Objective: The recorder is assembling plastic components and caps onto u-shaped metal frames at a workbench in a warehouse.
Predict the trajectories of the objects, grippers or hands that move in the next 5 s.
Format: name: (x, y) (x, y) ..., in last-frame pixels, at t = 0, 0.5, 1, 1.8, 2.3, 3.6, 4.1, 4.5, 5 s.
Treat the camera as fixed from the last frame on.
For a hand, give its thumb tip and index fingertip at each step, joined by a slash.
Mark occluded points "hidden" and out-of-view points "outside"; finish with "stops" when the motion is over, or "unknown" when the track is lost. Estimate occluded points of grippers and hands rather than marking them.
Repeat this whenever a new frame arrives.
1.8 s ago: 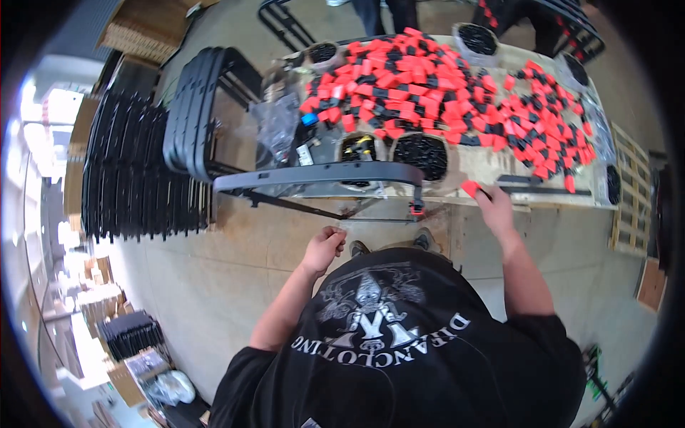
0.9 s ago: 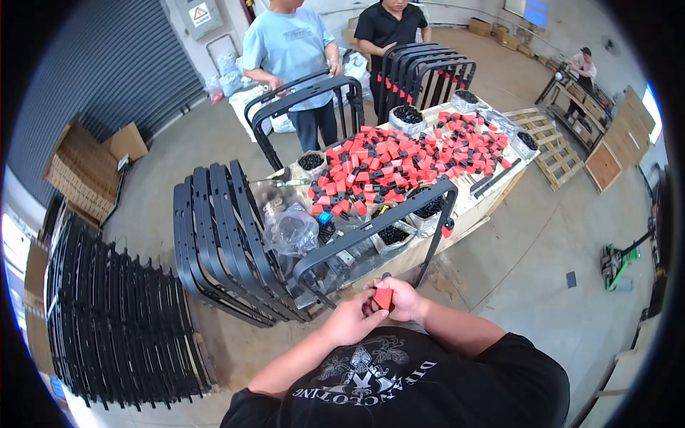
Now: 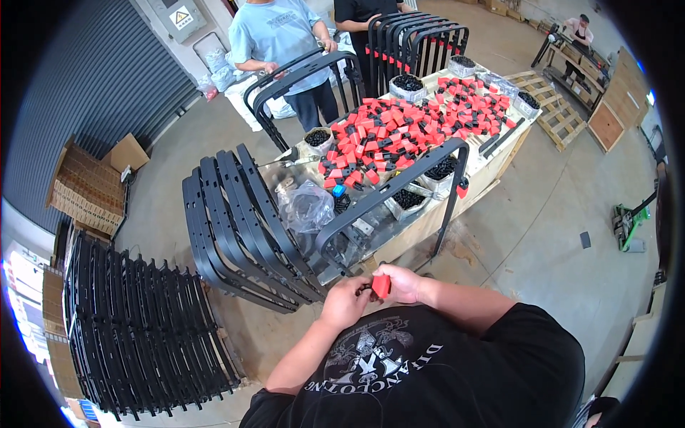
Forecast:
red and black plastic latch: (380, 286) (359, 293) (353, 292) (349, 282) (348, 282) (346, 276) stops
small black bolt: (363, 288) (348, 287) (336, 286) (337, 279) (337, 279) hidden hidden hidden hidden
left hand: (370, 292)/(366, 284) (331, 299)/(333, 301) (328, 288)/(331, 287) (328, 281)/(333, 280) (328, 280)/(333, 279) (340, 281)/(340, 290) (362, 289)/(358, 282) (356, 289)/(352, 281) (343, 278)/(338, 284)
right hand: (375, 272)/(367, 282) (356, 301)/(361, 298) (351, 302)/(356, 293) (348, 291)/(349, 283) (348, 291)/(350, 285) (356, 268)/(356, 277) (361, 262)/(351, 274) (356, 285)/(354, 286) (352, 272)/(351, 272)

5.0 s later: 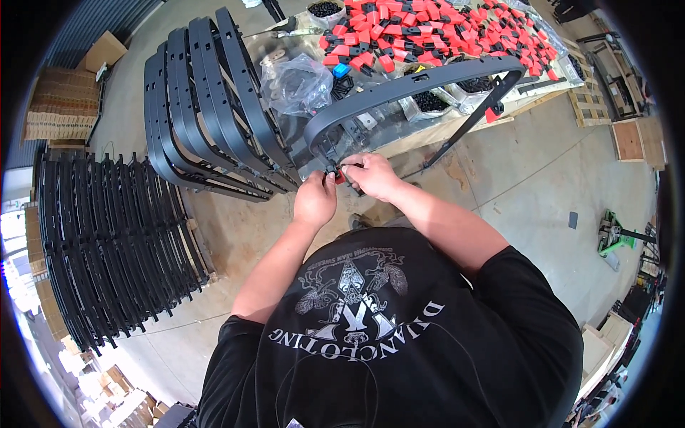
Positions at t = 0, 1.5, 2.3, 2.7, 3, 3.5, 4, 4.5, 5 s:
yellow and black T-handle hex key: hidden hidden hidden hidden hidden hidden hidden (415, 76) (417, 123)
left hand: (333, 176)/(325, 182) (331, 174)/(324, 182) (330, 174)/(323, 180) (330, 174)/(323, 181) (330, 174)/(323, 181) (329, 174)/(322, 181) (328, 175)/(322, 183) (324, 179)/(325, 190) (370, 199)/(363, 196)
right hand: (345, 170)/(342, 170) (338, 164)/(344, 174) (342, 165)/(343, 168) (339, 161)/(343, 173) (339, 158)/(343, 168) (336, 164)/(337, 173) (334, 160)/(337, 173) (433, 86)/(433, 85) (438, 154)/(435, 155)

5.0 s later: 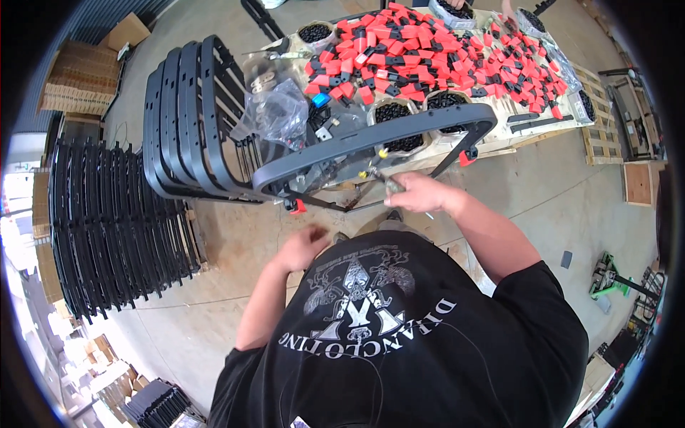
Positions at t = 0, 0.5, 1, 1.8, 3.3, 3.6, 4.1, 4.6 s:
silver ratchet wrench: (398, 189) (367, 211) (363, 234) (354, 231) (312, 237) (315, 236) (315, 200) (312, 232)
yellow and black T-handle hex key: (374, 166) (282, 221) (277, 205) stops
left hand: (324, 232)/(320, 227) (284, 229)/(280, 223) (277, 201)/(278, 202) (279, 203)/(278, 198) (284, 200)/(281, 203) stops
right hand: (390, 198)/(389, 198) (362, 228)/(358, 220) (360, 248)/(358, 242) (349, 242)/(348, 238) (303, 219)/(308, 222) (304, 219)/(309, 224) (309, 224)/(316, 223) (299, 223)/(305, 230)

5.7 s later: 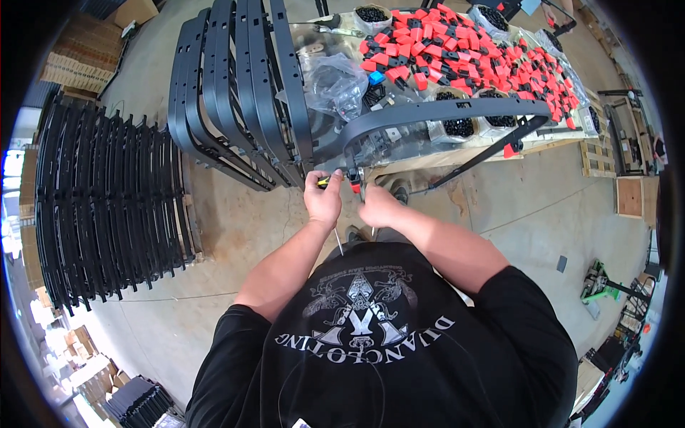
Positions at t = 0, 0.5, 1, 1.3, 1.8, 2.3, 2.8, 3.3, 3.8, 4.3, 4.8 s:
silver ratchet wrench: (365, 197) (364, 186) (363, 200) (365, 199) (364, 197) (434, 207) (442, 162) (475, 172) (502, 173) (508, 161) (500, 174)
yellow and black T-handle hex key: (326, 181) (324, 183) (322, 182) (325, 183) (324, 181) (316, 187) (458, 171) (519, 168) (517, 144) (509, 141) (511, 143)
left hand: (336, 171)/(329, 175) (334, 174)/(327, 179) (332, 177)/(319, 176) (338, 196)/(328, 194) (344, 197)/(338, 200) (328, 194)/(325, 200) (452, 194)/(447, 190) (486, 162)/(477, 157) (513, 159)/(498, 147) (514, 147)/(511, 150) (507, 172)/(501, 166)
right hand: (360, 204)/(365, 205) (364, 204)/(370, 198) (359, 210)/(364, 197) (358, 224)/(368, 207) (356, 214)/(365, 208) (424, 214)/(423, 213) (454, 174)/(439, 178) (520, 169)/(515, 165) (521, 140)/(513, 144) (516, 135)/(505, 141) (516, 137)/(511, 154)

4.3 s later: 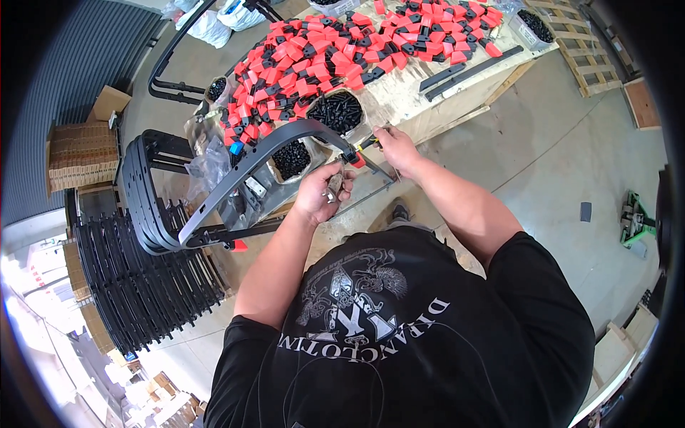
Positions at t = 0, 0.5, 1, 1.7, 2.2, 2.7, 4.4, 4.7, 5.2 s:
silver ratchet wrench: (336, 184) (355, 191) (360, 188) (359, 192) (366, 197) (357, 192) (324, 190) (260, 194) (263, 187)
yellow and black T-handle hex key: (374, 138) (369, 143) (368, 141) (370, 139) (379, 138) (375, 137) (376, 137) (376, 135) (338, 222)
left hand: (337, 165)/(344, 165) (361, 186)/(360, 179) (363, 186)/(350, 181) (365, 181)/(364, 184) (363, 181)/(363, 183) (361, 175)/(362, 174) (337, 183)/(337, 183) (280, 197)/(279, 195) (289, 229)/(286, 224)
right hand: (374, 129)/(374, 138) (372, 133)/(379, 153) (368, 132)/(377, 152) (371, 129)/(384, 135) (360, 145)/(385, 139) (360, 145)/(385, 139) (377, 155)/(390, 127) (368, 146)/(381, 127) (324, 225)/(328, 221)

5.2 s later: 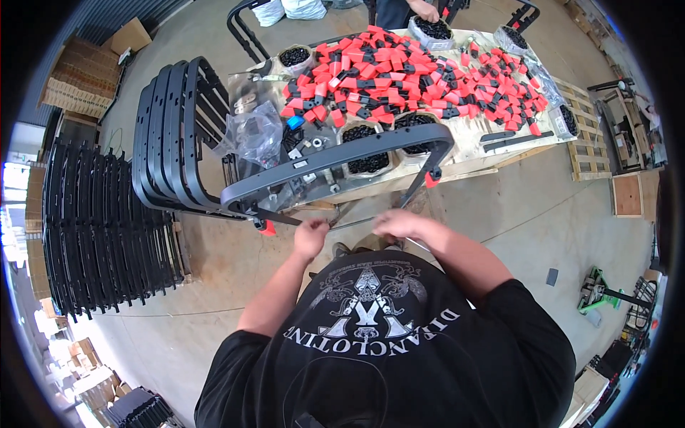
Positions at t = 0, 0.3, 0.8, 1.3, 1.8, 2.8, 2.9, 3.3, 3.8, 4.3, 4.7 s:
red and black plastic latch: (265, 227) (265, 227) (264, 227) (259, 223) (267, 242) (272, 229) (273, 229) (272, 230) (270, 227) (265, 223) (260, 218)
black U-shaped metal frame: (334, 156) (334, 156) (334, 156) (338, 155) (338, 161) (335, 164) (336, 164) (346, 179) (345, 171) (303, 167) (303, 167)
yellow and black T-handle hex key: (394, 230) (330, 178) (318, 151) stops
left hand: (324, 226)/(318, 220) (296, 265)/(294, 261) (277, 227)/(268, 224) (272, 218)/(266, 219) (275, 225)/(271, 232) (283, 229)/(270, 216) (283, 229)/(272, 216) (283, 227)/(278, 224) (284, 230)/(272, 223) (256, 219)/(254, 220) (251, 144)/(249, 146)
right hand: (375, 230)/(374, 227) (324, 189)/(324, 189) (407, 198)/(423, 197) (424, 179)/(435, 181) (422, 180)/(429, 185) (429, 189)/(443, 191) (430, 190)/(444, 192) (427, 182)/(439, 174) (458, 158)/(475, 142) (304, 104)/(309, 97) (309, 122)/(315, 116)

